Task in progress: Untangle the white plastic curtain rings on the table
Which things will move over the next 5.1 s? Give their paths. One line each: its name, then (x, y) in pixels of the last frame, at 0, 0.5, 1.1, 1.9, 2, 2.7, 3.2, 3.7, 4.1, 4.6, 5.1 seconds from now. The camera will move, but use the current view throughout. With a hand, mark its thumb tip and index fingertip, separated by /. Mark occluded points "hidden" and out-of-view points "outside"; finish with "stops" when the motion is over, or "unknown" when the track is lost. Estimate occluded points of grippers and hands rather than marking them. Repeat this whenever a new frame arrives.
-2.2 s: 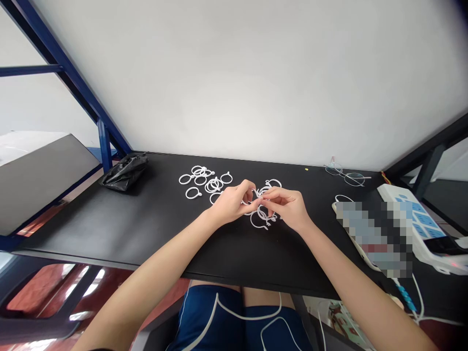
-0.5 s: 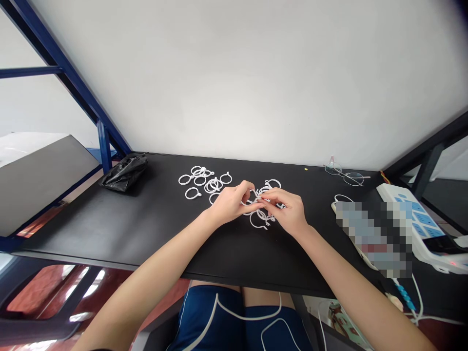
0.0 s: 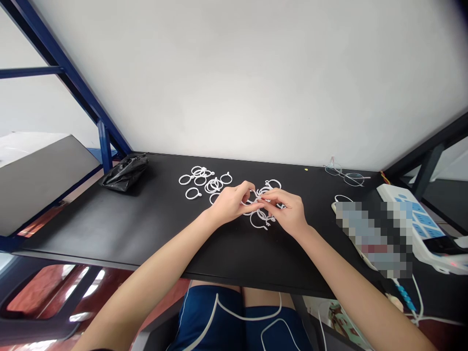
white plastic curtain ring: (251, 198) (251, 198) (251, 198) (251, 198) (251, 197) (254, 194) (228, 180) hidden hidden hidden hidden
white plastic curtain ring: hidden hidden hidden hidden hidden hidden hidden hidden (265, 192) (266, 183) (262, 185)
left hand: (263, 205)/(253, 193) (263, 205)/(253, 193) (263, 205)/(253, 194) (264, 205)/(253, 193) (263, 205)/(253, 193) (262, 201)/(259, 186) (233, 182)/(227, 178) (224, 186)/(222, 184) (225, 186)/(223, 183) (246, 191)/(245, 189) (259, 199)/(257, 196)
right hand: (261, 202)/(259, 202) (261, 201)/(259, 201) (260, 202)/(260, 203) (260, 201)/(259, 201) (260, 201)/(260, 201) (265, 194)/(262, 191) (269, 193)/(269, 195) (266, 194)/(265, 193) (264, 195)/(262, 190) (272, 188)/(267, 179) (265, 194)/(262, 180)

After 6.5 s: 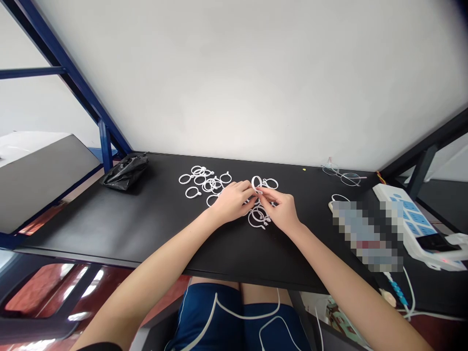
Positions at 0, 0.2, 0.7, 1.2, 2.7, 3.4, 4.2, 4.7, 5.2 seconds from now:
white plastic curtain ring: (257, 183) (258, 183) (253, 188) (250, 194) (249, 196) (249, 196) (249, 197) (250, 196) (248, 192)
left hand: (255, 197)/(254, 196) (252, 188)/(252, 190) (260, 195)/(258, 184) (261, 201)/(256, 186) (258, 199)/(253, 192) (260, 200)/(253, 193) (261, 199)/(253, 193) (262, 200)/(253, 193) (257, 193)/(249, 189)

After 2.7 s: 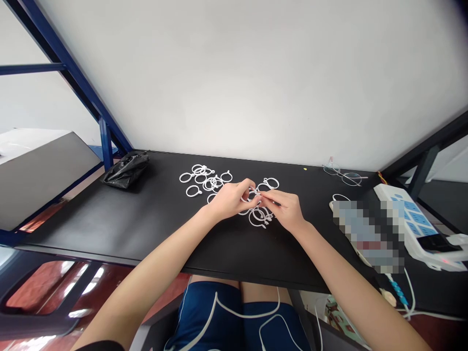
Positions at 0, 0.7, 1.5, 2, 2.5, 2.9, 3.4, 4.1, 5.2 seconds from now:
white plastic curtain ring: (250, 195) (250, 195) (250, 196) (251, 195) (249, 191) (238, 182) hidden hidden hidden
left hand: (260, 198)/(254, 192) (261, 199)/(254, 192) (262, 198)/(254, 192) (263, 199)/(254, 192) (258, 192)/(250, 188) (248, 184)/(241, 181) (222, 172)/(224, 171) (219, 174)/(218, 176) (243, 187)/(244, 192)
right hand: (263, 198)/(256, 196) (263, 199)/(255, 196) (263, 199)/(256, 197) (263, 198)/(257, 197) (260, 196)/(256, 197) (260, 196)/(257, 199) (260, 197)/(257, 200) (255, 202)/(254, 197) (251, 212)/(244, 215)

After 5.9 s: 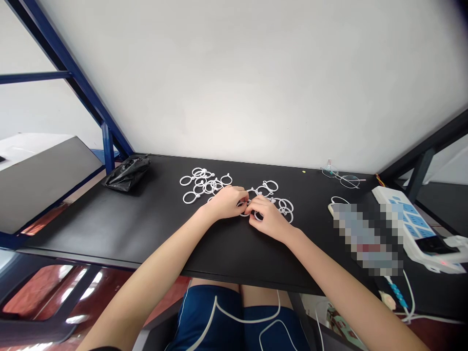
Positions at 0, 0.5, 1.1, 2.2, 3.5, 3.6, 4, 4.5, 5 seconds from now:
white plastic curtain ring: (243, 208) (242, 206) (245, 200) (247, 194) (245, 193) (245, 193) (246, 196) stops
left hand: (245, 205)/(245, 205) (238, 199)/(241, 204) (240, 193)/(246, 199) (247, 198)/(254, 194) (257, 201)/(253, 195) (256, 201)/(253, 196) (255, 205)/(254, 200) (258, 206)/(255, 202) (260, 206)/(253, 205)
right hand: (254, 215)/(248, 218) (253, 212)/(249, 217) (250, 208)/(249, 204) (255, 198)/(256, 199) (259, 195)/(257, 197) (258, 197)/(256, 197) (256, 200)/(255, 204) (259, 200)/(258, 205) (259, 200)/(259, 206)

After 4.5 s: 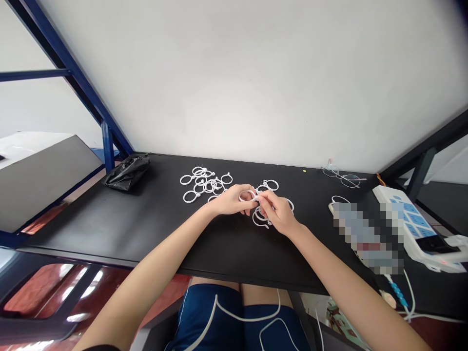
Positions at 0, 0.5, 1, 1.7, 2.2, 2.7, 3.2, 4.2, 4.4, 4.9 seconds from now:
white plastic curtain ring: (247, 196) (246, 196) (246, 197) (246, 196) (246, 197) (247, 197) (212, 170) hidden hidden hidden
left hand: (258, 205)/(255, 201) (260, 205)/(254, 204) (260, 206)/(253, 205) (260, 206)/(252, 205) (259, 206)/(251, 205) (263, 205)/(260, 204) (215, 167)/(216, 166) (214, 175)/(215, 177) (216, 174)/(217, 175) (248, 199)/(251, 197)

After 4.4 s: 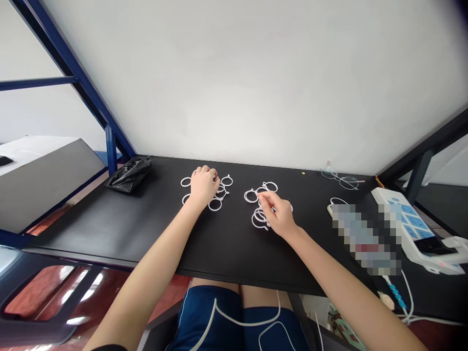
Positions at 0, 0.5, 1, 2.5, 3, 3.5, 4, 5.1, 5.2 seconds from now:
left hand: (216, 176)/(217, 177) (247, 201)/(250, 199) (247, 197)/(250, 201) (246, 191)/(247, 198) (244, 189)/(247, 197) (239, 187)/(245, 195) (254, 202)/(254, 183) (255, 199)/(253, 187) (255, 199)/(253, 187)

